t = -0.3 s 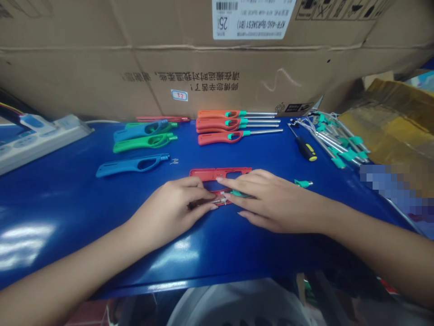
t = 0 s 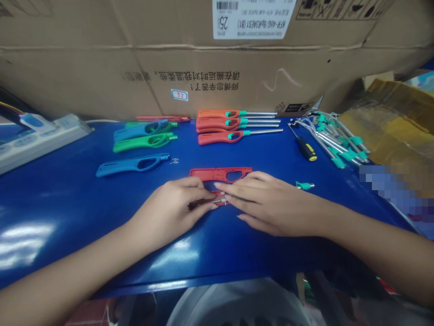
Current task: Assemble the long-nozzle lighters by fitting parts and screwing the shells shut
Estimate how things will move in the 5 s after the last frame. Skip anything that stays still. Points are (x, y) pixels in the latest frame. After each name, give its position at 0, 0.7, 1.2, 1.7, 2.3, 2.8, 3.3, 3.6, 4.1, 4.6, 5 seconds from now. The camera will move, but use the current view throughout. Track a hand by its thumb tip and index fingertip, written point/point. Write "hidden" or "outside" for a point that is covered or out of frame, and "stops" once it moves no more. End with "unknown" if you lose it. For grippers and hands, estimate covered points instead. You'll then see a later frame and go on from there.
red lighter body with metal nozzle: (223, 198) (226, 196) (227, 195) (229, 196) (231, 194) (232, 194) (232, 194) (233, 193) (232, 191) (234, 192) (230, 193)
red lighter shell cover: (219, 174) (219, 174) (219, 174) (219, 174) (219, 174) (219, 174) (219, 174) (219, 174) (219, 174) (225, 170) (227, 168)
left hand: (215, 204)/(220, 202) (217, 202)/(218, 200) (217, 204)/(221, 201) (215, 203)/(220, 199) (216, 209)/(233, 201) (219, 212)/(237, 199) (219, 212)/(237, 198) (217, 210)/(236, 199) (218, 211)/(236, 197) (216, 210)/(235, 198) (205, 185)/(219, 168)
right hand: (241, 218)/(226, 204) (238, 215)/(226, 196) (239, 212)/(225, 195) (247, 200)/(236, 194) (244, 199)/(242, 199) (246, 192)/(238, 192) (247, 195)/(239, 195) (251, 194)/(244, 193) (249, 194)/(243, 195) (252, 176)/(247, 176) (249, 169)/(252, 168)

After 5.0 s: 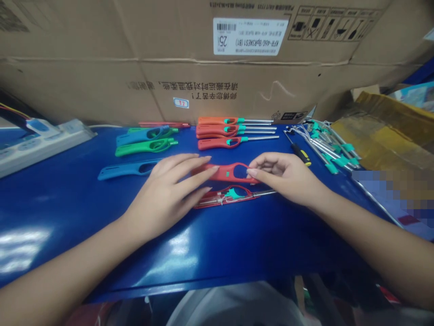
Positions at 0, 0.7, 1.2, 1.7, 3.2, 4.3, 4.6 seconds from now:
red lighter body with metal nozzle: (228, 197) (228, 201) (226, 202) (225, 196) (226, 204) (220, 176) (227, 182)
red lighter shell cover: (225, 173) (223, 193) (224, 196) (223, 192) (225, 201) (219, 174) (225, 181)
green nozzle collar: hidden hidden hidden hidden (299, 184) (278, 162) (257, 176)
left hand: (204, 189)/(218, 173) (210, 207)/(217, 195) (210, 207)/(217, 198) (211, 204)/(217, 190) (225, 216)/(221, 201) (208, 187)/(208, 181) (211, 193)/(214, 184)
right hand: (246, 174)/(250, 172) (240, 199)/(233, 185) (239, 205)/(234, 188) (241, 200)/(236, 191) (236, 208)/(229, 199) (271, 168)/(270, 164) (254, 181)/(247, 175)

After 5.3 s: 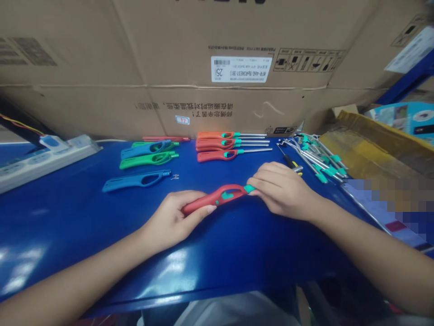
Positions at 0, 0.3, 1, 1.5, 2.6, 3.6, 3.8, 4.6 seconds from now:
red lighter body with metal nozzle: (218, 197) (222, 201) (229, 201) (231, 205) (231, 209) (234, 207) (241, 208) (238, 208)
red lighter shell cover: (217, 197) (221, 200) (228, 200) (230, 204) (229, 208) (233, 206) (239, 207) (237, 207)
green nozzle collar: (249, 188) (248, 191) (259, 194) (260, 195) hidden (261, 199) (268, 198) (264, 198)
black and yellow screwdriver: (290, 162) (290, 162) (286, 157) (295, 137) (201, 171) (232, 164) (248, 156) (248, 171)
small metal screw: hidden hidden hidden hidden (172, 178) (194, 170) (204, 165) (212, 204)
left hand: (214, 208)/(210, 212) (213, 213)/(214, 204) (211, 211)/(217, 195) (213, 216)/(218, 201) (212, 223)/(223, 205) (217, 221)/(223, 202) (223, 226)/(228, 204) (215, 209)/(217, 207)
right hand: (251, 191)/(247, 187) (251, 192)/(246, 190) (268, 167)/(277, 163) (284, 142)/(283, 136) (206, 164)/(206, 170) (238, 158)/(238, 160) (254, 144)/(252, 152) (251, 152)/(250, 166)

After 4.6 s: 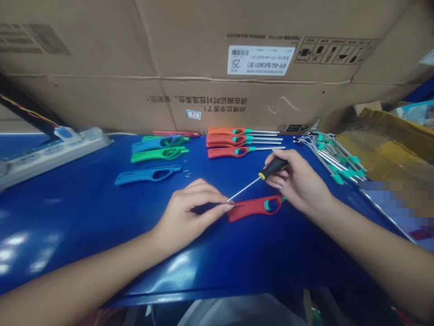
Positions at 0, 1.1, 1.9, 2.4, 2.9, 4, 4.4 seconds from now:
black and yellow screwdriver: (269, 169) (273, 178) (252, 181) (263, 170) (263, 177) (260, 180) (260, 182)
small metal screw: (227, 202) (232, 217) (234, 222) (232, 216) stops
left hand: (231, 208)/(232, 206) (235, 220)/(239, 221) (237, 229)/(238, 227) (235, 227)/(243, 201) (234, 225)/(243, 205) (234, 224)/(236, 211) (235, 225)/(236, 213)
right hand: (270, 150)/(267, 164) (266, 168)/(268, 169) (241, 202)/(240, 157) (251, 183)/(260, 143) (249, 196)/(256, 157) (249, 196)/(253, 162) (247, 199)/(252, 162)

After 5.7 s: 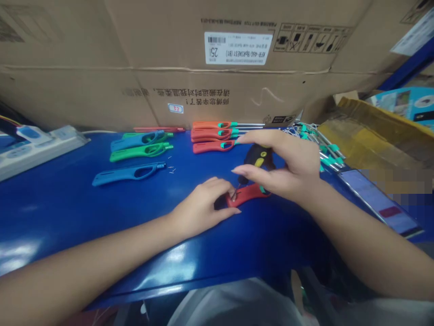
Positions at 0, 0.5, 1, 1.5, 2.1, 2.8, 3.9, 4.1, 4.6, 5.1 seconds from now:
black and yellow screwdriver: (253, 161) (243, 160) (247, 162) (245, 163) (243, 166) (245, 164) (244, 163) (252, 163) (240, 160) (251, 171)
right hand: (237, 170)/(229, 144) (243, 158)/(223, 133) (241, 171)/(229, 147) (247, 165)/(225, 142) (244, 165)/(227, 142) (236, 173)/(224, 147) (252, 159)/(227, 144) (242, 171)/(230, 154) (245, 161)/(226, 137) (236, 179)/(227, 159)

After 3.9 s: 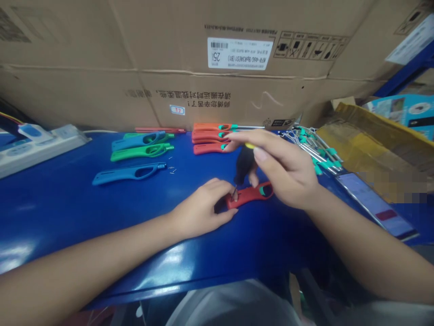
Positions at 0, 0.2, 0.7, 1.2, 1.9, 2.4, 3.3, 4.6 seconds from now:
black and yellow screwdriver: (244, 164) (252, 164) (241, 161) (251, 171) (253, 168) (242, 174) (241, 167) (296, 120)
left hand: (235, 210)/(236, 204) (235, 210)/(236, 204) (234, 209)/(237, 204) (236, 210)/(237, 203) (236, 210)/(236, 203) (236, 210)/(236, 204) (236, 211)/(237, 204) (225, 206)/(236, 188)
right hand: (253, 160)/(228, 145) (242, 171)/(231, 155) (245, 161)/(227, 138) (237, 179)/(228, 160) (244, 174)/(229, 155) (246, 172)/(224, 159) (249, 167)/(223, 149) (291, 125)/(299, 111)

